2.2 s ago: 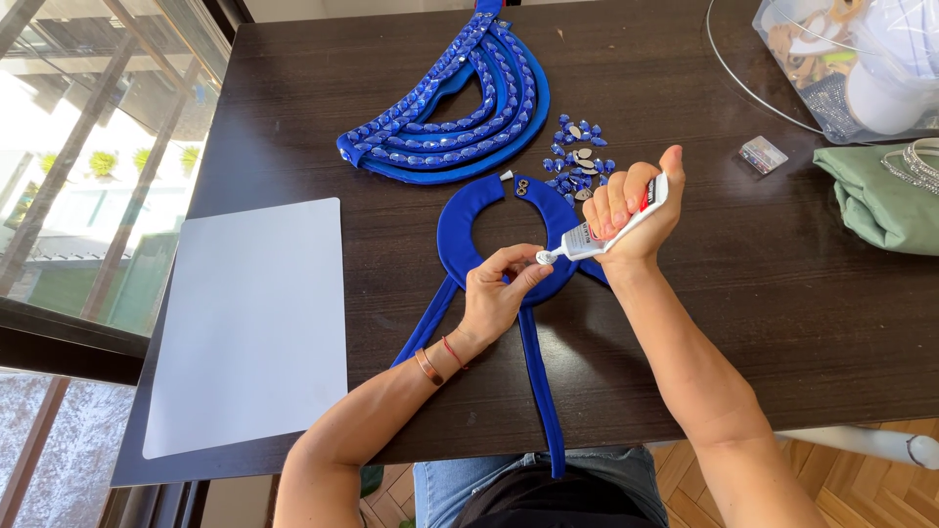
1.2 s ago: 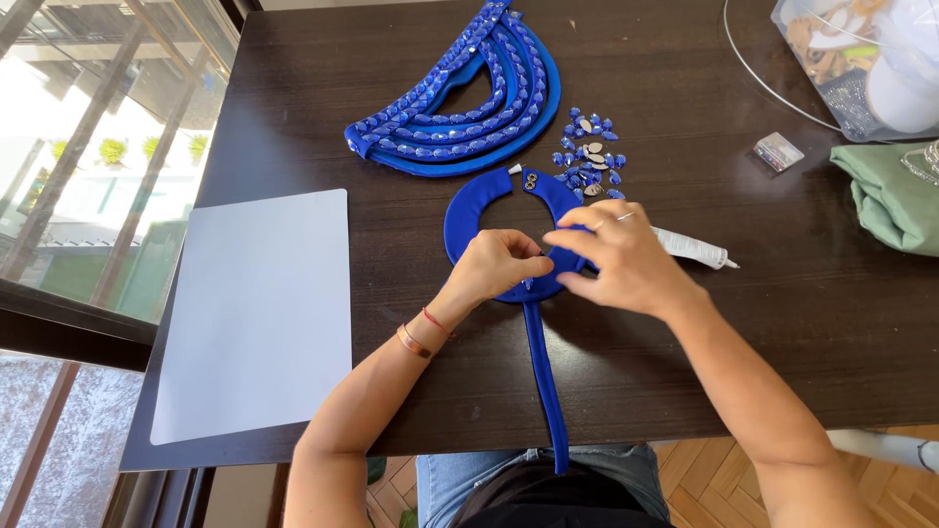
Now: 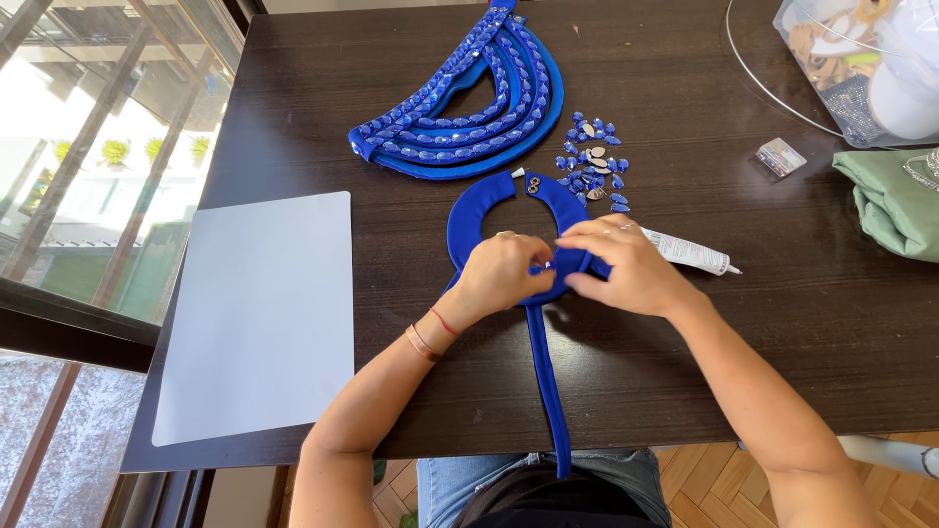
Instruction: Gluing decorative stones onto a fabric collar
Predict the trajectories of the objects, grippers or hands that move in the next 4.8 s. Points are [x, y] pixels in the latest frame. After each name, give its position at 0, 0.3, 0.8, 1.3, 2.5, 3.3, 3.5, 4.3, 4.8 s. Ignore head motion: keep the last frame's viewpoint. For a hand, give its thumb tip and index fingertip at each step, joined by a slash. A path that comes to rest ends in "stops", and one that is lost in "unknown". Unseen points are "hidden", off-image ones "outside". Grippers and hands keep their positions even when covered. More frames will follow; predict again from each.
blue oval rhinestone: [546, 265] [559, 275] [560, 278] [560, 280] [550, 284] stops
left hand: [551, 275]/[544, 260] [552, 284]/[551, 275] [559, 287]/[559, 276] [554, 287]/[568, 253] [495, 299]/[494, 288] stops
right hand: [567, 277]/[561, 245] [579, 286]/[579, 270] [572, 286]/[571, 281] [569, 287]/[568, 284] [557, 290]/[557, 288] [554, 292]/[556, 291] [554, 292]/[557, 291] [554, 287]/[552, 283] [552, 286]/[549, 285]

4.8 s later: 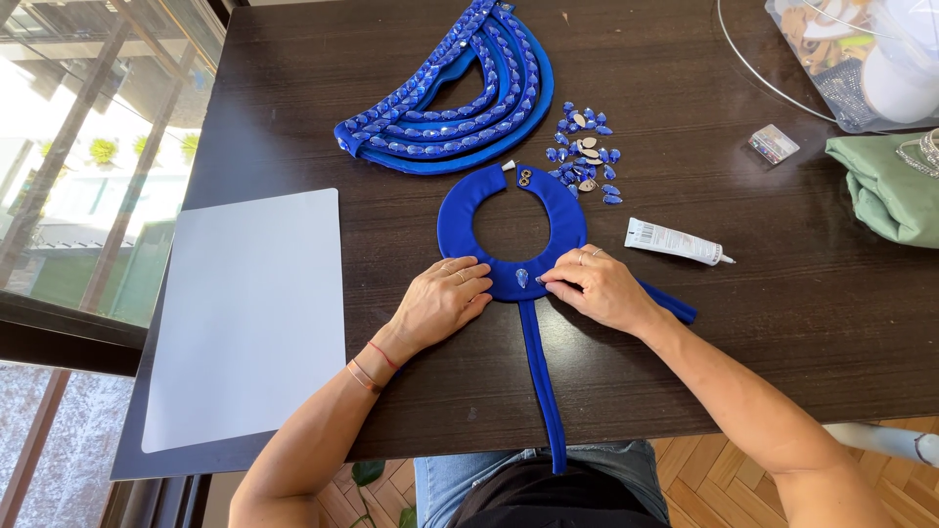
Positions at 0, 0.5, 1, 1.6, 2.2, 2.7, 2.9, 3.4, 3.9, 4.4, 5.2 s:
white glue tube: [675, 242] [675, 242] [675, 242] [675, 242] [663, 205] [635, 186] [630, 198] [604, 225] [605, 225] [606, 226] [645, 198]
blue oval rhinestone: hidden hidden [533, 221] [532, 234] [537, 253] [537, 257] [540, 259] [542, 258] [543, 257] [540, 255] [529, 250]
left hand: [488, 296]/[489, 285] [489, 293]/[490, 283] [528, 258]/[520, 233] [538, 238]/[532, 227] [539, 260]/[539, 242] [543, 262]/[543, 244] [541, 263]/[540, 244] [541, 265]/[541, 246] [540, 263]/[541, 244] [539, 263]/[540, 242] [528, 259]/[527, 239]
right hand: [545, 283]/[542, 282] [584, 190]/[583, 184] [540, 225]/[540, 224] [559, 240]/[556, 230] [635, 216]/[648, 198] [676, 144]/[633, 148] [722, 151]/[637, 177] [686, 164]/[615, 213] [683, 164]/[615, 215] [685, 165]/[615, 217] [696, 116]/[652, 162]

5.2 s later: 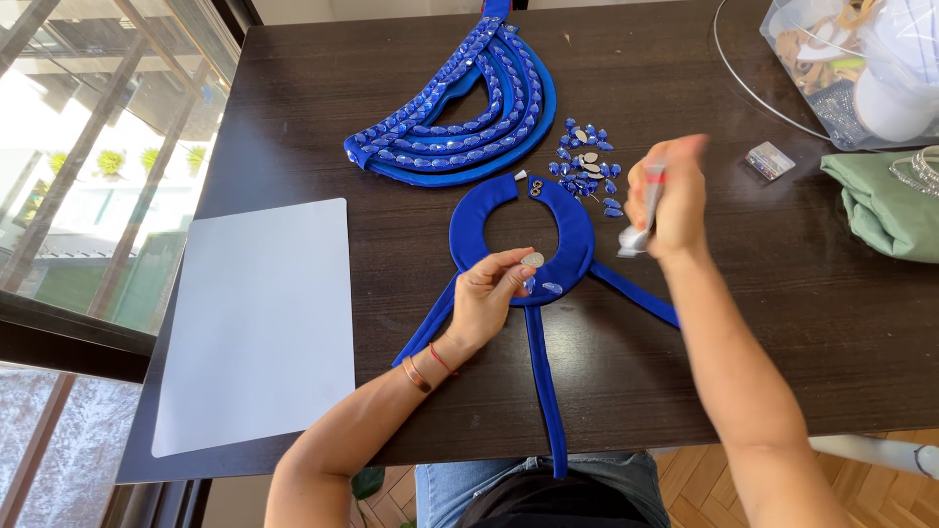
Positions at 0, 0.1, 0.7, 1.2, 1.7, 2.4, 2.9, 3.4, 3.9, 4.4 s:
white glue tube: [646, 210] [643, 209] [668, 221] stops
blue oval rhinestone: [533, 260] [530, 256] [533, 259] [535, 262] [535, 267] [539, 286] [540, 279] [536, 275] [507, 287] [507, 290]
left hand: [531, 268]/[530, 249] [530, 265]/[528, 246] [537, 281]/[544, 266] [536, 270]/[532, 257] [532, 277]/[527, 262] [543, 304]/[550, 278] [547, 292]/[535, 273] [546, 284]/[538, 268] [509, 295]/[502, 287] [508, 302]/[500, 292]
right hand: [695, 133]/[652, 175] [633, 172]/[652, 170] [557, 261]/[543, 266] [541, 267]/[541, 254] [539, 271]/[538, 260] [548, 284]/[545, 248] [550, 277]/[539, 239] [548, 275]/[533, 230] [579, 274]/[596, 224] [571, 292]/[585, 236]

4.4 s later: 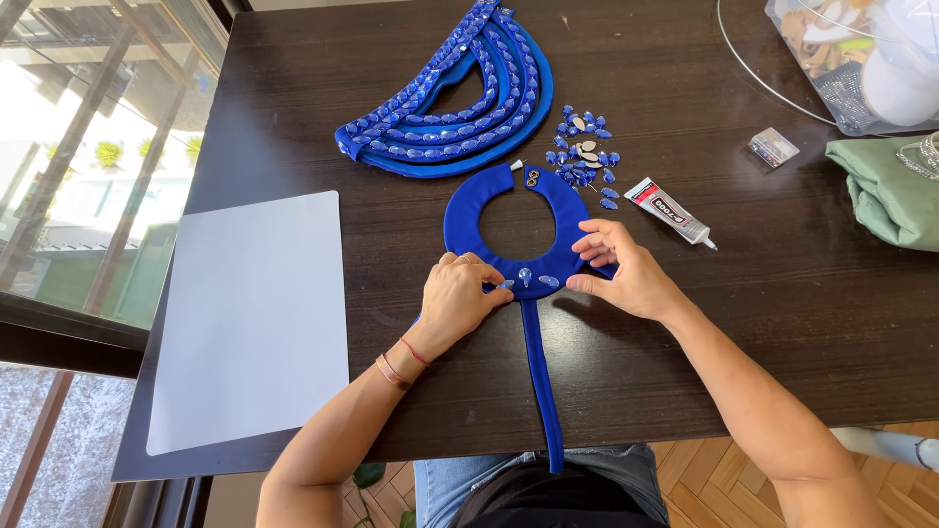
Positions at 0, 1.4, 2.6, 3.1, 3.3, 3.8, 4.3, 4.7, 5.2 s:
left hand: [506, 295]/[497, 285] [502, 291]/[504, 277] [475, 278]/[491, 261] [490, 294]/[506, 280] [492, 295]/[505, 282] [498, 295]/[505, 285] [496, 296]/[505, 283] stops
right hand: [570, 285]/[584, 227] [565, 274]/[555, 268] [575, 266]/[569, 258] [565, 281]/[552, 273] [557, 287]/[547, 276] stops

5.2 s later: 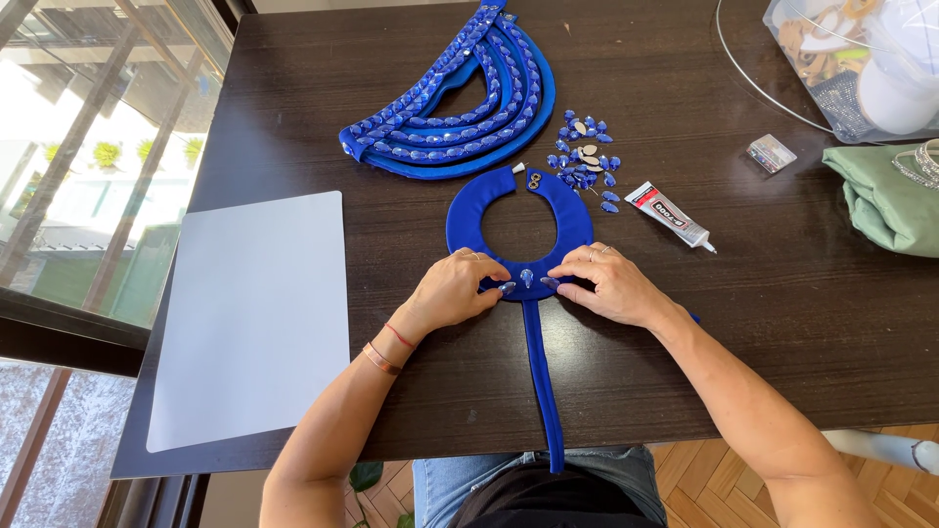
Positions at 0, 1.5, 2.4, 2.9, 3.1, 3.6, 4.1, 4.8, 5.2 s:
white glue tube: [669, 214] [669, 214] [669, 214] [669, 214] [669, 214] [669, 214] [682, 183] [638, 203] [633, 203]
blue oval rhinestone: hidden hidden hidden hidden [548, 201] [540, 221] [495, 210] hidden hidden
left hand: [498, 295]/[505, 279] [493, 269]/[494, 245] [478, 240]/[476, 227] [495, 233]/[490, 225] [526, 229]/[521, 211] [537, 222]/[533, 212] [492, 211]/[492, 203] [515, 308]/[518, 294] [515, 310]/[517, 295]
right hand: [558, 289]/[552, 277] [609, 212]/[603, 210] [595, 172]/[586, 167] [594, 170]/[600, 170] [552, 198]/[552, 198] [582, 216]/[596, 176] [681, 203]/[688, 179] [620, 214]/[629, 201] [616, 215]/[626, 201]

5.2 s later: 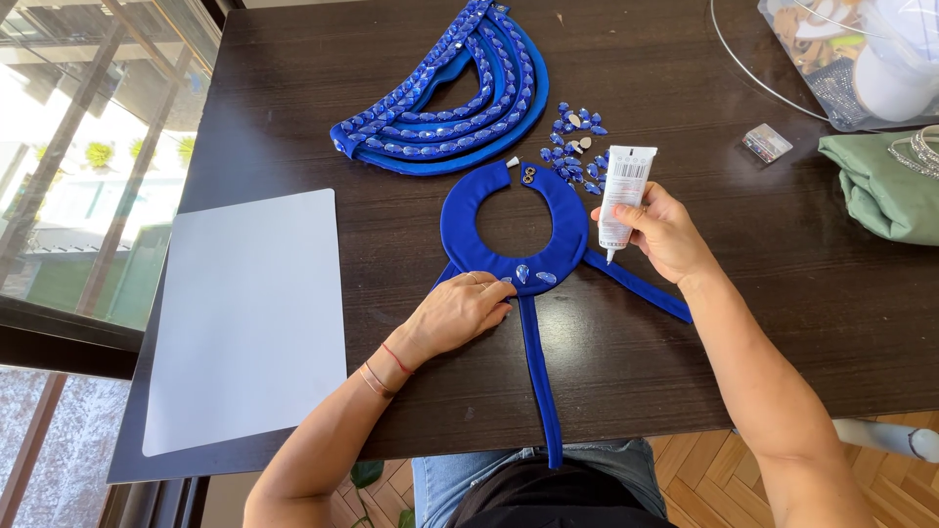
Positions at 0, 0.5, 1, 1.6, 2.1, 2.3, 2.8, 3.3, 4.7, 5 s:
white glue tube: [622, 199] [624, 198] [626, 199] [603, 230] [616, 226] [610, 232] [602, 238] [602, 238] [630, 192] [646, 205]
blue oval rhinestone: hidden hidden hidden [524, 273] [546, 268] [544, 271] [543, 270] [542, 268] [535, 263] [531, 256]
left hand: [509, 307]/[511, 292] [512, 307]/[510, 291] [498, 284]/[499, 266] [530, 275]/[531, 259] [542, 277]/[539, 260] [544, 278]/[541, 261] [544, 277]/[542, 260] [541, 274]/[539, 259] [535, 268]/[534, 253] [530, 263]/[529, 246]
right hand: [609, 209]/[618, 195] [610, 208]/[619, 195] [609, 210]/[613, 192] [600, 225]/[594, 204] [692, 170]/[629, 214] [683, 173]/[622, 223] [672, 179]/[612, 231] [672, 178]/[613, 233] [690, 130]/[635, 174] [641, 175]/[650, 174]

